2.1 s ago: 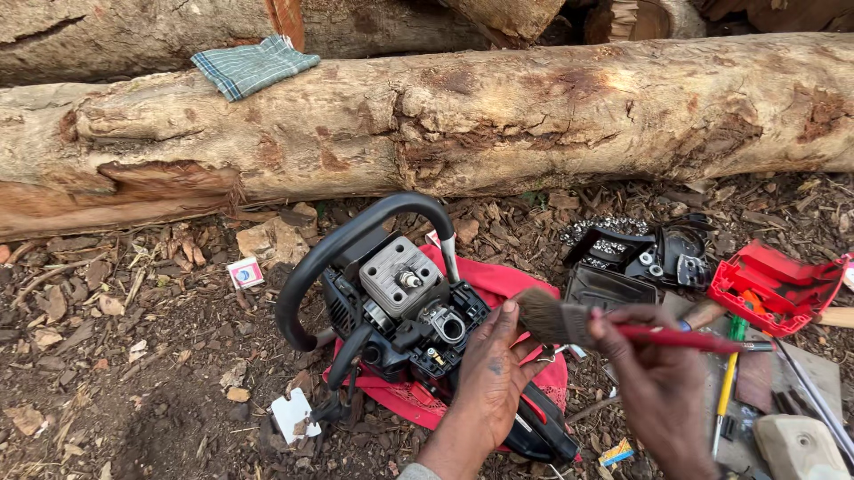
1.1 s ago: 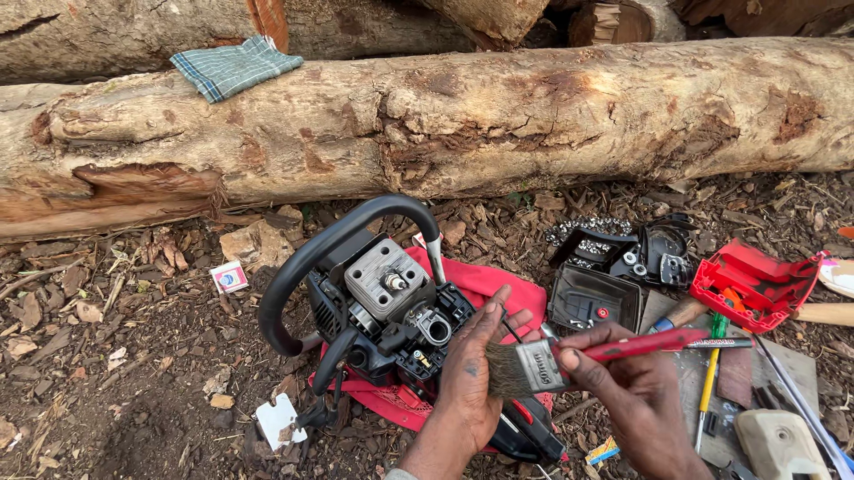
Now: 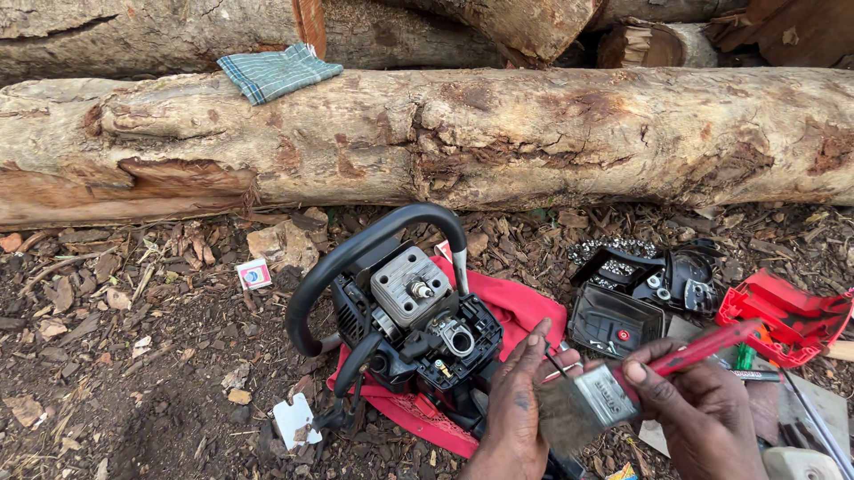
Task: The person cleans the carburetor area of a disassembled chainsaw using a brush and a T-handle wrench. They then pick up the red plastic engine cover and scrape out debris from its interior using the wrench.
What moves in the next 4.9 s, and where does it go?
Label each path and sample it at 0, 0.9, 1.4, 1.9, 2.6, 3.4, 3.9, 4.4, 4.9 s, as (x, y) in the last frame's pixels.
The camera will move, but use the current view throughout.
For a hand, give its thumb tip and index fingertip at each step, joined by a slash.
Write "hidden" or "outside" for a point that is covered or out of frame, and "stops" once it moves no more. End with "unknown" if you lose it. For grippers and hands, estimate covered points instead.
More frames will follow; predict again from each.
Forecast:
red-handled paintbrush: (634, 383) (648, 390) (708, 359) (727, 359) (710, 361) (655, 453) (647, 437) (686, 382) (646, 400)
small black choke lever with wire hook: (558, 365) (563, 384) (567, 395) (560, 417) (576, 428) (550, 390) (581, 377) (566, 377) (557, 372)
left hand: (534, 342)/(549, 327) (530, 346)/(568, 347) (540, 345)/(571, 347) (551, 348)/(583, 357) (555, 363)/(572, 349) (516, 333)/(522, 302) (586, 378)/(590, 361) (570, 376)/(580, 370) (556, 374)/(562, 366)
right hand: (640, 367)/(628, 360) (666, 381)/(648, 372) (706, 357)/(702, 348) (742, 354)/(731, 339) (703, 359)/(707, 346) (626, 392)/(613, 422) (617, 388)/(612, 407) (690, 368)/(686, 352) (623, 400)/(642, 391)

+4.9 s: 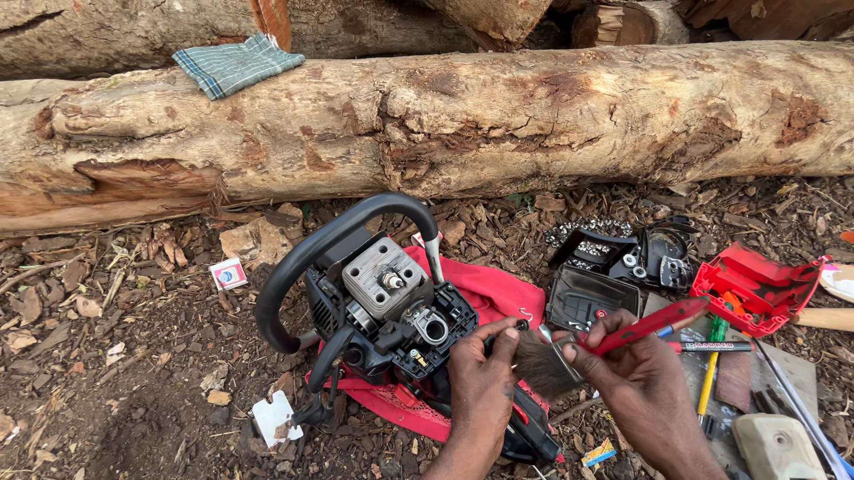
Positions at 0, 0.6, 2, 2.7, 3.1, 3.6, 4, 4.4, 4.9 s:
red-handled paintbrush: (594, 348) (628, 334) (617, 333) (576, 336) (556, 311) stops
small black choke lever with wire hook: (514, 329) (513, 339) (507, 338) (494, 315) (529, 342) (544, 351) (527, 342) (535, 318) (462, 293)
left hand: (511, 330)/(519, 323) (527, 333)/(539, 321) (519, 334)/(511, 301) (491, 307)/(487, 289) (537, 343)/(540, 335) (548, 362)/(530, 332) (535, 341)/(519, 313) (463, 270)/(460, 258) (363, 238)/(325, 223)
right hand: (573, 350)/(590, 340) (611, 334)/(635, 322) (601, 334)/(617, 321) (587, 332)/(573, 336) (564, 336)/(549, 325) (562, 334)/(540, 339) (554, 346)/(531, 344) (553, 343)/(545, 324) (479, 314)/(479, 295)

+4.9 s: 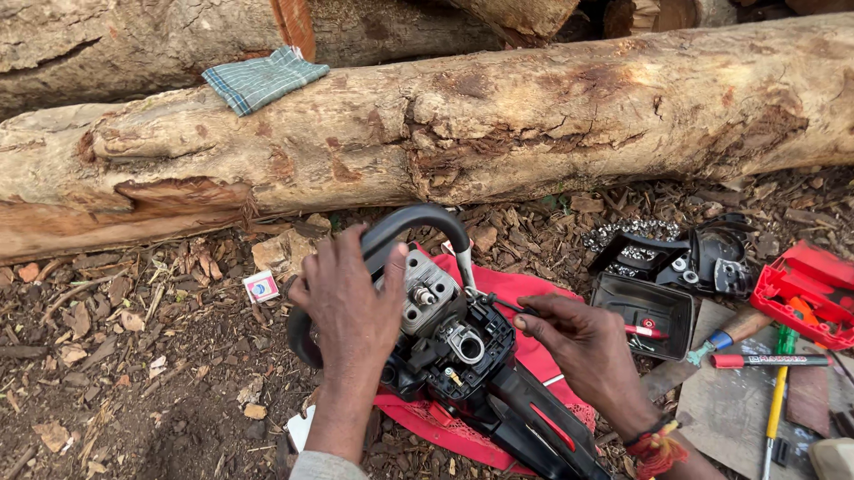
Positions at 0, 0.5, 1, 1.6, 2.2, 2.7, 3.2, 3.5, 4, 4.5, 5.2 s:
small black choke lever with wire hook: (504, 304) (502, 321) (481, 348) (481, 346) (473, 349) (490, 347) (510, 343) (519, 343) stops
disassembled black chainsaw: (434, 336) (421, 350) (412, 372) (416, 365) (413, 361) (426, 345) (430, 331) stops
left hand: (401, 251)/(362, 236) (309, 266)/(328, 296) (265, 286)/(303, 301) (274, 284)/(310, 286) (271, 280)/(308, 283) (330, 261)/(341, 276) (418, 258)/(417, 241) (497, 318)/(492, 304) (485, 330)/(495, 325) (492, 338)/(507, 325) (499, 332)/(505, 328)
right hand: (524, 326)/(523, 306) (524, 334)/(523, 316) (504, 360)/(501, 339) (500, 358)/(500, 339) (494, 367)/(499, 354) (498, 360)/(508, 366) (523, 345)/(524, 345) (528, 349)/(524, 343) (525, 349)/(522, 341) (531, 344)/(528, 330) (535, 339)/(531, 342)

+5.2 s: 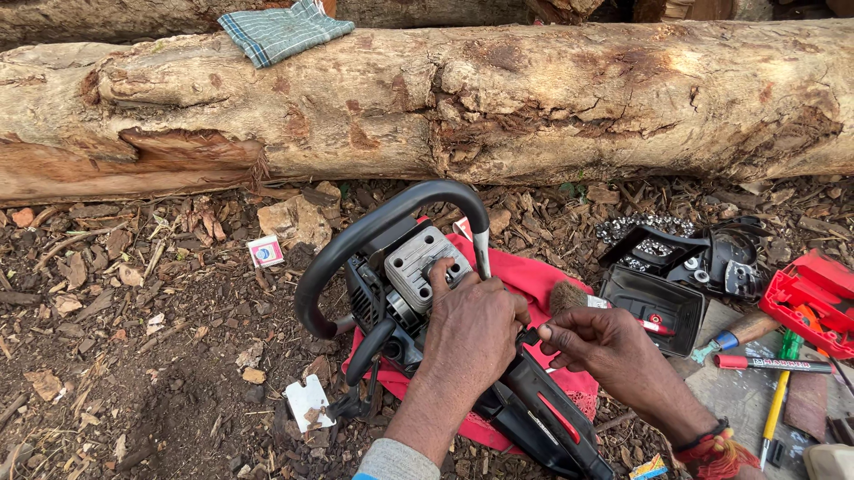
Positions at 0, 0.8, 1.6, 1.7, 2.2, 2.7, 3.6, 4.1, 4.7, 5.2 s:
small black choke lever with wire hook: (528, 336) (525, 334) (524, 333) (524, 333) (519, 332) (510, 310) (480, 340) (476, 340) (476, 344) (499, 323)
disassembled black chainsaw: (451, 319) (451, 319) (451, 319) (451, 319) (451, 319) (446, 318) (411, 356) (411, 353) (413, 349) (431, 325)
left hand: (514, 326)/(520, 322) (512, 324)/(516, 322) (513, 327)/(516, 320) (513, 329)/(515, 323) (482, 252)/(472, 235) (398, 201)/(375, 215) (244, 251)/(291, 293) (247, 243)/(299, 291) (255, 239)/(303, 284) (332, 214)/(342, 254)
right hand: (547, 336)/(541, 338) (556, 313)/(544, 348) (535, 352)/(533, 333) (538, 345)/(535, 333) (523, 347)/(529, 336) (537, 324)/(538, 314) (510, 357)/(513, 349) (508, 360)/(510, 347) (503, 358)/(503, 351) (524, 331)/(517, 329)

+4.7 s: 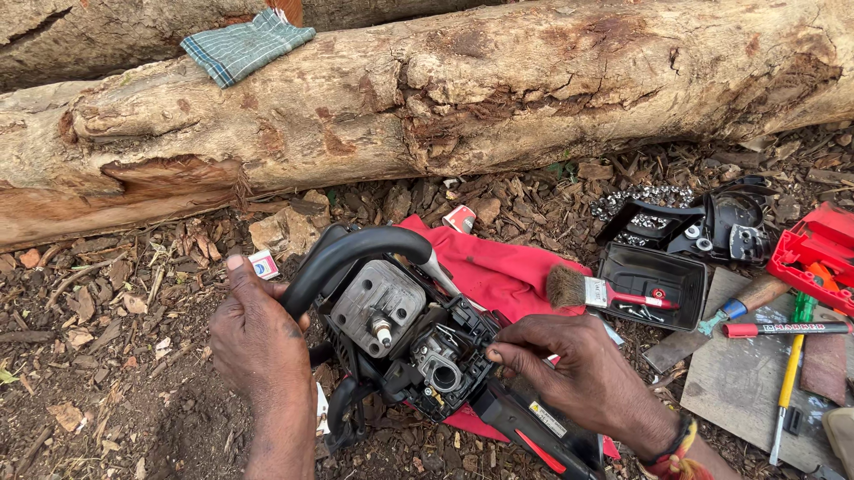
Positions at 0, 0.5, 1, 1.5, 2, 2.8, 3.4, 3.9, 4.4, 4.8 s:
small black choke lever with wire hook: (470, 341) (496, 316) (523, 308) (521, 310) (523, 314) (519, 315) (525, 315) (527, 315) (528, 319) (522, 314)
disassembled black chainsaw: (411, 351) (428, 325) (437, 312) stops
left hand: (237, 261)/(293, 299) (312, 226)/(329, 264) (475, 252)/(464, 230) (495, 323)/(484, 280) (501, 310)/(508, 307) (494, 300)/(504, 284) (497, 338)/(502, 316) (507, 334)/(501, 316) (503, 334)/(499, 317) (451, 244)/(452, 230)
right hand: (497, 353)/(498, 345) (520, 322)/(514, 320) (535, 307)/(529, 301) (532, 307)/(528, 302) (537, 308)/(534, 308) (554, 292)/(539, 306) (535, 315)/(530, 312) (532, 311)/(526, 330) (542, 318)/(533, 329) (553, 313)/(542, 318)

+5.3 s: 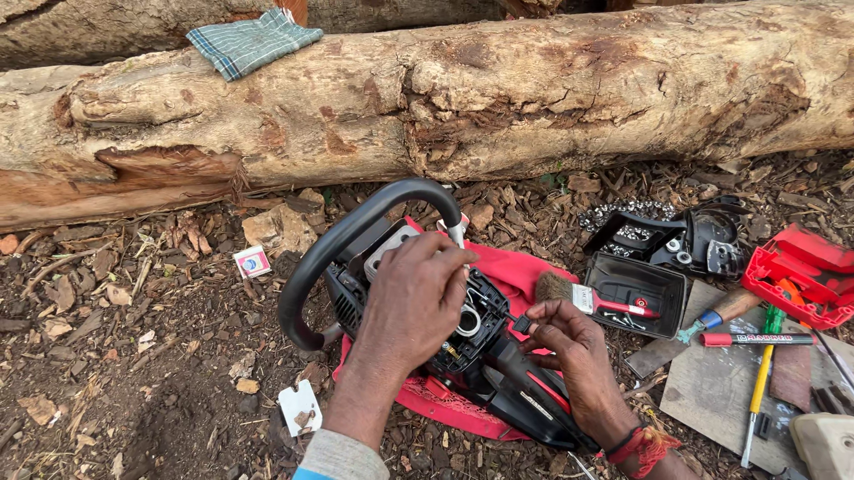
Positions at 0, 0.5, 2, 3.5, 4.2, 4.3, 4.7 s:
small black choke lever with wire hook: (511, 317) (503, 306) (494, 303) (488, 307) (491, 309) (485, 309) (469, 316)
disassembled black chainsaw: (432, 311) (432, 311) (432, 311) (432, 311) (432, 311) (432, 311) (401, 341)
left hand: (463, 272)/(469, 256) (463, 270)/(464, 258) (534, 369)/(515, 328) (539, 401)/(507, 312) (438, 254)/(420, 205) (420, 229)/(384, 175) (274, 238)/(301, 292)
right hand: (537, 329)/(531, 322) (526, 324)/(525, 330) (524, 322)/(504, 329) (511, 323)/(504, 323) (506, 323)/(502, 323) (506, 320)/(502, 317) (499, 333)/(503, 322)

